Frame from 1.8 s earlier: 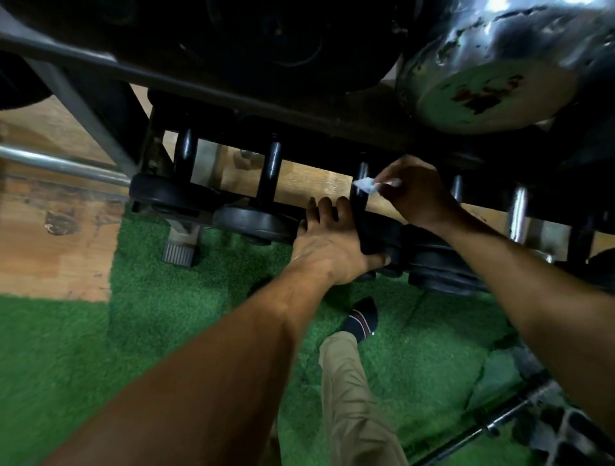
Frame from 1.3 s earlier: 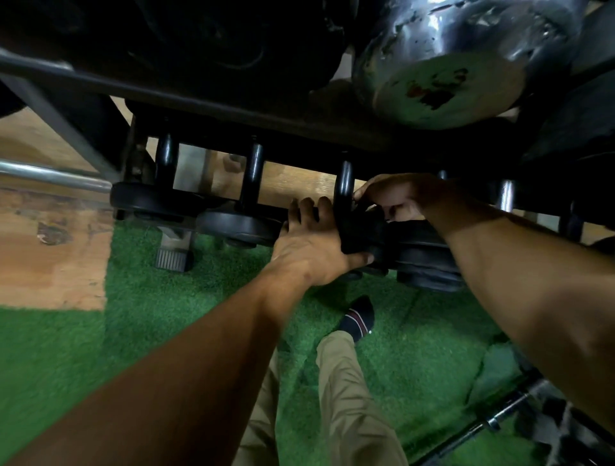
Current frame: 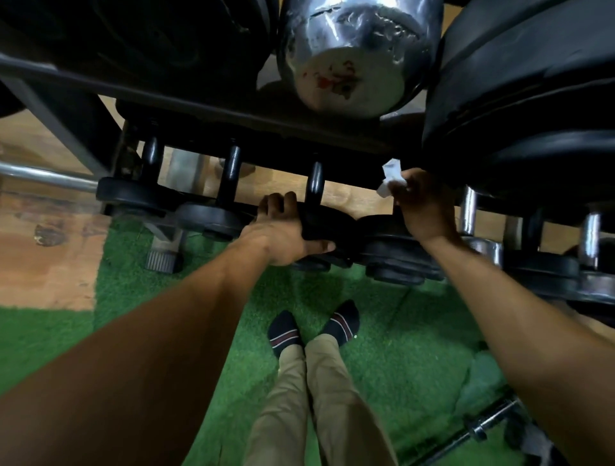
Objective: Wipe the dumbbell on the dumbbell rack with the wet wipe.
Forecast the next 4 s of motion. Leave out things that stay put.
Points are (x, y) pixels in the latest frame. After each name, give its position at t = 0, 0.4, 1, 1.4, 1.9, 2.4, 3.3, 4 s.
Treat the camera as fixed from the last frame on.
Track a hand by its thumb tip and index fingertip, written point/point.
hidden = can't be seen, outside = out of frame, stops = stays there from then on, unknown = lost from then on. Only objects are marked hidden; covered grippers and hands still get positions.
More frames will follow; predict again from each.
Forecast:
white wet wipe: (392, 177) (401, 176) (416, 180) (432, 185) (395, 199) (402, 200) (415, 177) (412, 204)
left hand: (332, 248)/(294, 194) (334, 246)/(291, 197) (438, 251)/(388, 207) (446, 248)/(383, 208) (444, 250)/(386, 213) (446, 247)/(386, 208) (443, 246)/(382, 203) (444, 247)/(383, 204)
right hand: (393, 180)/(391, 187) (408, 170)/(412, 191) (420, 179)/(426, 195) (435, 183)/(438, 182) (409, 213)/(403, 211) (409, 212)/(406, 209) (416, 183)/(416, 180) (413, 212)/(420, 209)

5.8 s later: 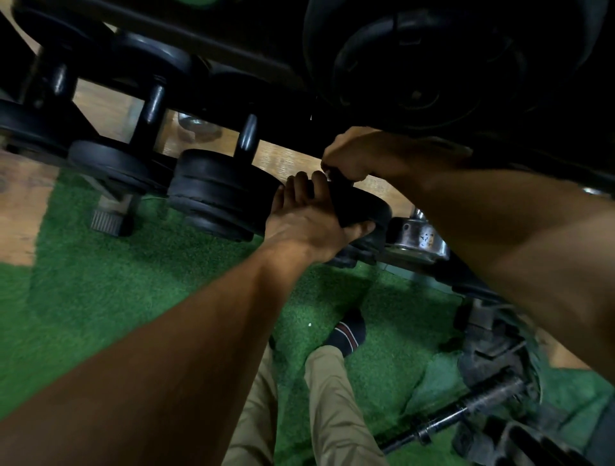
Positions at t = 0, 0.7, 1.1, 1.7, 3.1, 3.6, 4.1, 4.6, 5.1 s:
white wet wipe: hidden (368, 178) (360, 180) (367, 151) (427, 211) (432, 202) (418, 198) (432, 171) (446, 175)
left hand: (372, 222)/(318, 172) (374, 223)/(318, 171) (373, 223)/(317, 170) (373, 224)/(318, 176) (444, 245)/(404, 210) (433, 249)/(422, 212) (435, 250)/(432, 217) (441, 248)/(408, 208) (443, 249)/(405, 211)
right hand: (347, 170)/(346, 172) (376, 180)/(372, 179) (367, 189)/(355, 187) (368, 164)/(365, 151) (432, 216)/(426, 213) (439, 208)/(435, 202) (432, 211)/(421, 207) (444, 185)/(430, 172) (457, 179)/(446, 180)

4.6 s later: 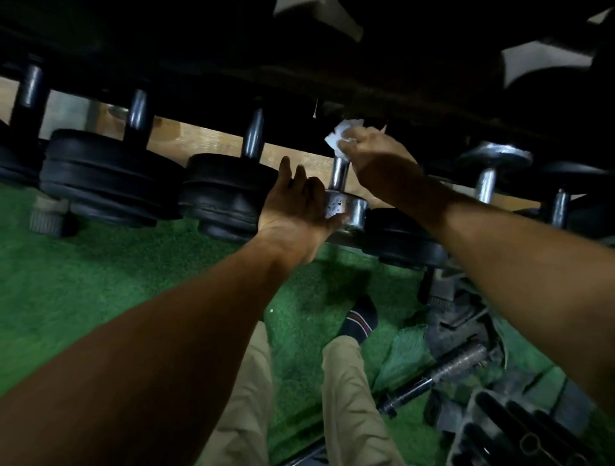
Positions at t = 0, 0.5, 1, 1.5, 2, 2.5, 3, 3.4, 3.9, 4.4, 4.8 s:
white wet wipe: (341, 137) (357, 140) (356, 145) (349, 182) (345, 151) (328, 133) (351, 148) (370, 160) (394, 176) (405, 199) (406, 189)
left hand: (346, 216)/(317, 179) (347, 218)/(314, 182) (343, 219)/(312, 183) (345, 221)/(316, 188) (342, 219)/(307, 191) (342, 221)/(341, 198) (341, 219)/(342, 192) (340, 222)/(326, 186) (358, 210)/(318, 181) (440, 244)/(385, 196) (436, 245)/(383, 199)
right hand: (353, 151)/(342, 139) (367, 143)/(360, 146) (359, 155)/(352, 145) (350, 194)/(349, 196) (360, 166)/(354, 157) (337, 131)/(336, 139) (327, 172)/(341, 176) (331, 181)/(328, 189) (407, 172)/(403, 177) (416, 211)/(413, 206) (419, 195)/(411, 194)

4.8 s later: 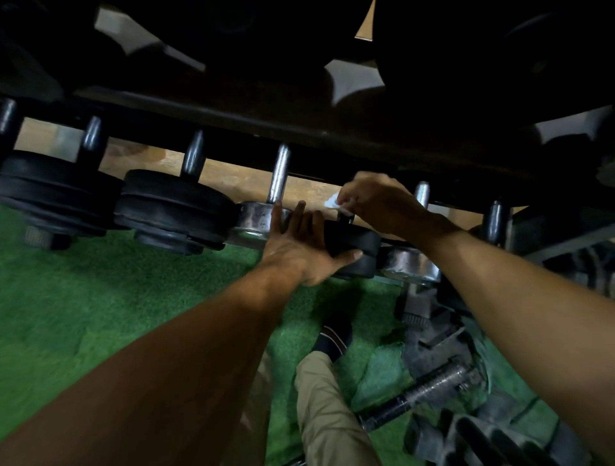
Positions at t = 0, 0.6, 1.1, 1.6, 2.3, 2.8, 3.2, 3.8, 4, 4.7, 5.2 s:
white wet wipe: (334, 201) (346, 176) (356, 176) (357, 201) (358, 207) (349, 170) (348, 179) (348, 194) (347, 198) (358, 184) (383, 183)
right hand: (346, 206)/(341, 206) (358, 183)/(352, 172) (360, 180)/(366, 191) (365, 207)/(365, 210) (363, 223)/(365, 219) (358, 172)/(353, 166) unknown

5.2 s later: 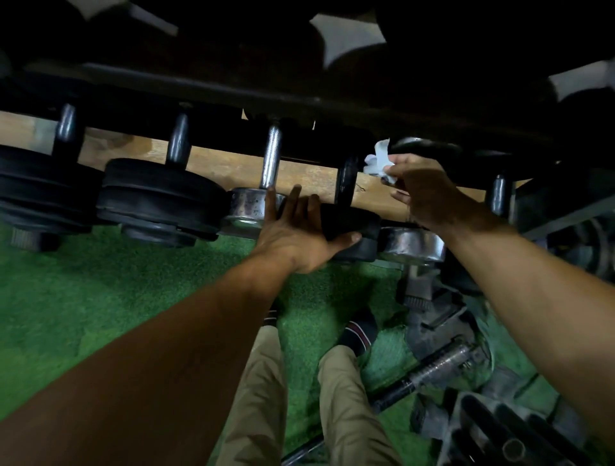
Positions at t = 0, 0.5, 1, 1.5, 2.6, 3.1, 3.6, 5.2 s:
white wet wipe: (380, 161) (447, 181) (415, 208) (412, 202) (413, 162) (431, 169) (424, 212) hidden
left hand: (355, 233)/(312, 192) (394, 244)/(364, 196) (427, 253)/(400, 219) (420, 258)/(409, 229) (423, 255)/(409, 222) (420, 261)/(409, 228) (423, 256)/(399, 217) (422, 256)/(392, 215)
right hand: (384, 169)/(380, 162) (453, 189)/(455, 179) (426, 222)/(413, 222) (417, 225)/(410, 226) (432, 171)/(425, 164) (440, 169)/(435, 165) (432, 220)/(437, 223) (404, 172)/(408, 176)

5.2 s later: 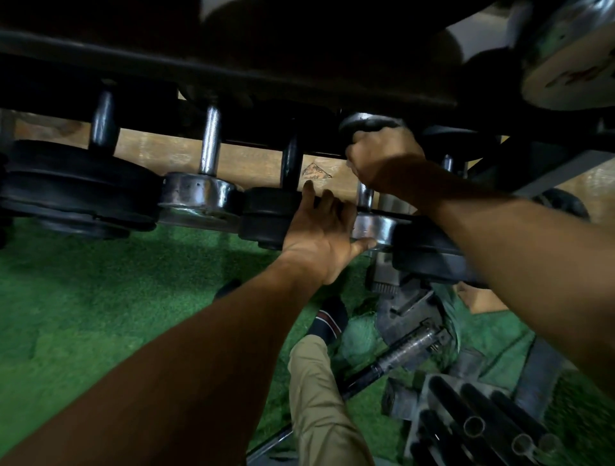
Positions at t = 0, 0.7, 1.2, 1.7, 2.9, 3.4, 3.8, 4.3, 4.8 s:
white wet wipe: hidden hidden (393, 195) (434, 204) (464, 169) (461, 192) (458, 182) (455, 169) (452, 157)
left hand: (370, 241)/(341, 199) (371, 242)/(346, 194) (375, 241)/(345, 206) (450, 274)/(417, 206) (434, 283)/(415, 208) (434, 283)/(417, 207) unknown
right hand: (354, 154)/(360, 158) (350, 190)/(354, 199) (412, 199)/(398, 200) (459, 211)/(442, 210) (480, 164)/(474, 168) (468, 195)/(465, 202) (464, 206)/(458, 205) (463, 184)/(465, 179) (469, 167)/(455, 163)

